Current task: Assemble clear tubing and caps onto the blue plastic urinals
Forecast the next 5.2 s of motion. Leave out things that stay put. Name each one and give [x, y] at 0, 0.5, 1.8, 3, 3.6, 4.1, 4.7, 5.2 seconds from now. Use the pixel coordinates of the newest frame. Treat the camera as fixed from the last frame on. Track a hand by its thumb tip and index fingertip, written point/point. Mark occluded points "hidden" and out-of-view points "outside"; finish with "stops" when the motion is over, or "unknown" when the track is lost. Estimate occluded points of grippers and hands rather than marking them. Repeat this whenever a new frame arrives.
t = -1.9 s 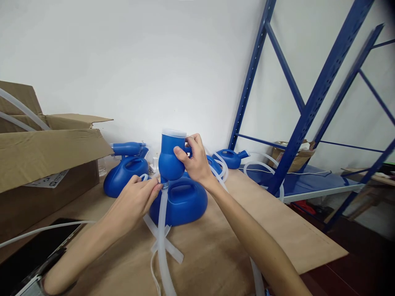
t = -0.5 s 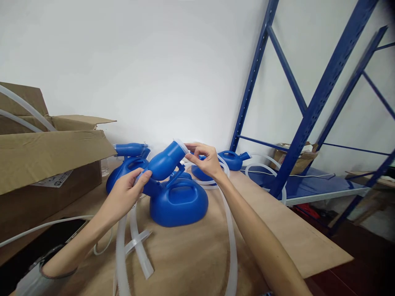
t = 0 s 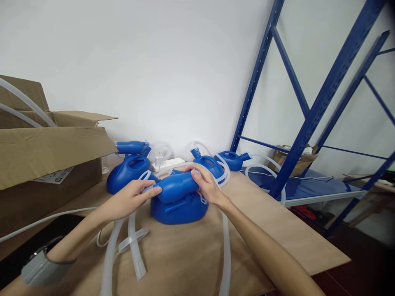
blue funnel cup with hook handle: [177, 187] [170, 191] [163, 195] [158, 195] [160, 198] [158, 191] [169, 198] [177, 201]
white plastic ring: [186, 166] [189, 185] [182, 192] [181, 206] [173, 215] [171, 217] [175, 221] [175, 221]
round translucent lid with tether: [190, 169] [196, 194] [192, 222] stops
long clear corrugated tube: [109, 259] [86, 262] [80, 269] [76, 270] [80, 270] [80, 271] [89, 270] [88, 277]
left hand: [161, 190]/[147, 199] [155, 191]/[144, 198] [152, 185]/[146, 195] [147, 184]/[139, 200] [148, 185]/[141, 201] [145, 181]/[127, 196] [150, 193]/[148, 203] [159, 204]/[153, 210]
right hand: [193, 168]/[185, 173] [189, 181]/[185, 175] [179, 194]/[184, 198] [176, 219]/[182, 217] [168, 227]/[177, 223] [169, 230]/[170, 226] [178, 203]/[186, 183] [178, 212]/[183, 189]

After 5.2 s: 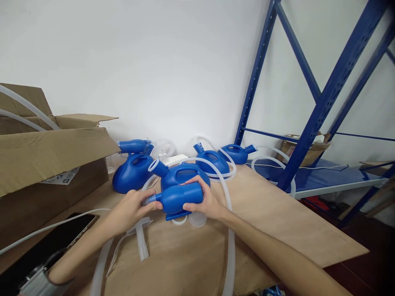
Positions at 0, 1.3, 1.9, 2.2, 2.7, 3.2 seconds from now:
blue funnel cup with hook handle: [181, 197] [205, 170] [231, 170] [236, 180] [239, 185] [238, 185]
long clear corrugated tube: [99, 271] [110, 261] [118, 252] [109, 254] [209, 270] [209, 270]
left hand: [162, 201]/[157, 206] [155, 189]/[152, 185] [135, 173]/[141, 171] [141, 172]/[143, 168] [160, 175]/[156, 173] [160, 169]/[154, 175]
right hand: [182, 208]/[186, 185] [213, 166]/[215, 158] [235, 160]/[232, 160] [236, 169]/[233, 168] [238, 173]/[236, 171] [238, 170]/[238, 174]

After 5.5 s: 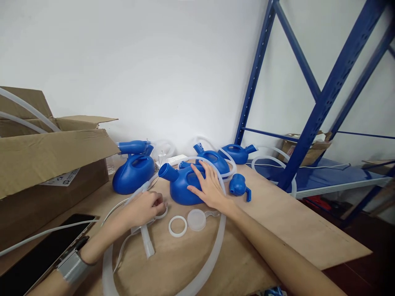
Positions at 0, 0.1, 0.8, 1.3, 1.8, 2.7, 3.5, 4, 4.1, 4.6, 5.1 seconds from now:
blue plastic urinal jug: [187, 186] [188, 186] [195, 182] [195, 182] [195, 182] [187, 186] [189, 192] [189, 194] stops
white plastic ring: [178, 226] [178, 226] [176, 219] [174, 220] [175, 203] [157, 162] [156, 169] [158, 174] [158, 175] [159, 176] [156, 179]
clear connector cap with spout and strap: [144, 231] [144, 231] [149, 209] [133, 217] [137, 218] stops
right hand: [189, 185]/[190, 166] [190, 190]/[187, 174] [175, 232]/[177, 217] [175, 230]/[172, 215] [172, 213]/[181, 193] [177, 188]/[178, 167] [190, 180]/[191, 168] [190, 181]/[191, 169] [190, 180]/[191, 169] [191, 176]/[190, 169] [191, 178]/[189, 173]

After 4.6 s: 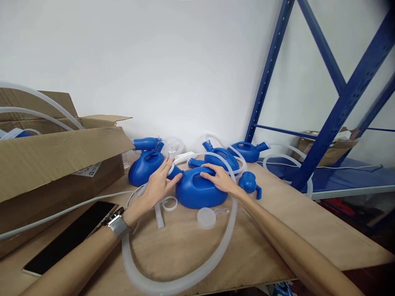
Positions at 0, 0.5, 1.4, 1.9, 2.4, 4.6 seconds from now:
blue funnel cup with hook handle: [248, 183] [248, 183] [248, 183] [249, 182] [250, 165] [198, 174]
white plastic ring: [170, 170] [167, 173] [167, 174] [160, 171] [160, 166] [160, 166]
left hand: [181, 174]/[175, 158] [175, 152]/[178, 169] [177, 156]/[178, 169] [161, 151]/[166, 160] [159, 169]/[161, 165] [171, 210]/[173, 202]
right hand: [200, 172]/[199, 165] [200, 173]/[199, 168] [200, 172]/[197, 165] [249, 201]/[240, 183] [248, 165]/[242, 162] [208, 175]/[207, 154]

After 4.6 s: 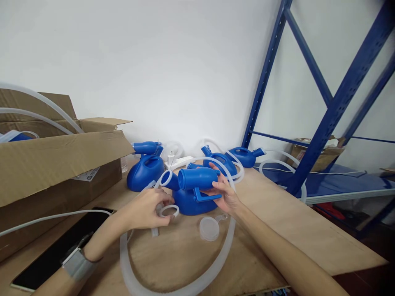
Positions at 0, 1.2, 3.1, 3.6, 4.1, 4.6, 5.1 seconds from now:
blue funnel cup with hook handle: [199, 179] [198, 192] [193, 199] [193, 198] [197, 198] [203, 203] [207, 202]
white plastic ring: [169, 211] [176, 192] [176, 199] [177, 197] [181, 200] [188, 207] [193, 204]
clear connector cap with spout and strap: [154, 230] [154, 230] [153, 210] [161, 197] [155, 183] [149, 169] [153, 168]
left hand: [172, 217]/[174, 208] [175, 198]/[180, 178] [157, 206]/[160, 208] [170, 183]/[169, 188] unknown
right hand: [210, 181]/[208, 160] [210, 199]/[199, 180] [197, 204]/[192, 187] [202, 207]/[195, 188] [206, 200]/[198, 187] [209, 201]/[200, 190] [213, 200]/[206, 192]

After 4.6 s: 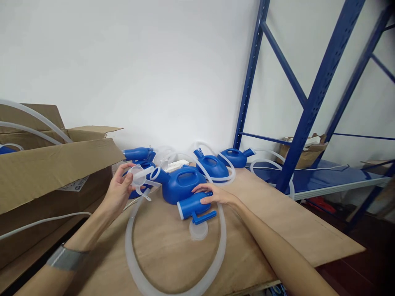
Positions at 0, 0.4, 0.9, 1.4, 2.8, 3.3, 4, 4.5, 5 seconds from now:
blue funnel cup with hook handle: [194, 206] [198, 205] [206, 201] [205, 201] [206, 204] stops
white plastic ring: [180, 210] [184, 207] [193, 203] [193, 203] [199, 208] stops
clear connector cap with spout and strap: [138, 175] [144, 174] [139, 168] [149, 171] [164, 166] [160, 169] [168, 169] [167, 166] [171, 167]
left hand: [136, 171]/[136, 167] [151, 174]/[148, 166] [144, 161]/[143, 162] [154, 164]/[148, 171] [167, 166]/[165, 161] [169, 168]/[166, 168] [172, 170]/[173, 171] [170, 169]/[168, 174] [171, 169]/[168, 173]
right hand: [200, 203]/[192, 193] [204, 202]/[198, 195] [211, 199]/[204, 191] [201, 198]/[196, 177] [187, 185]/[190, 167] [186, 184]/[188, 168] [188, 184]/[191, 168] [187, 180]/[190, 169] [173, 172]/[176, 172]

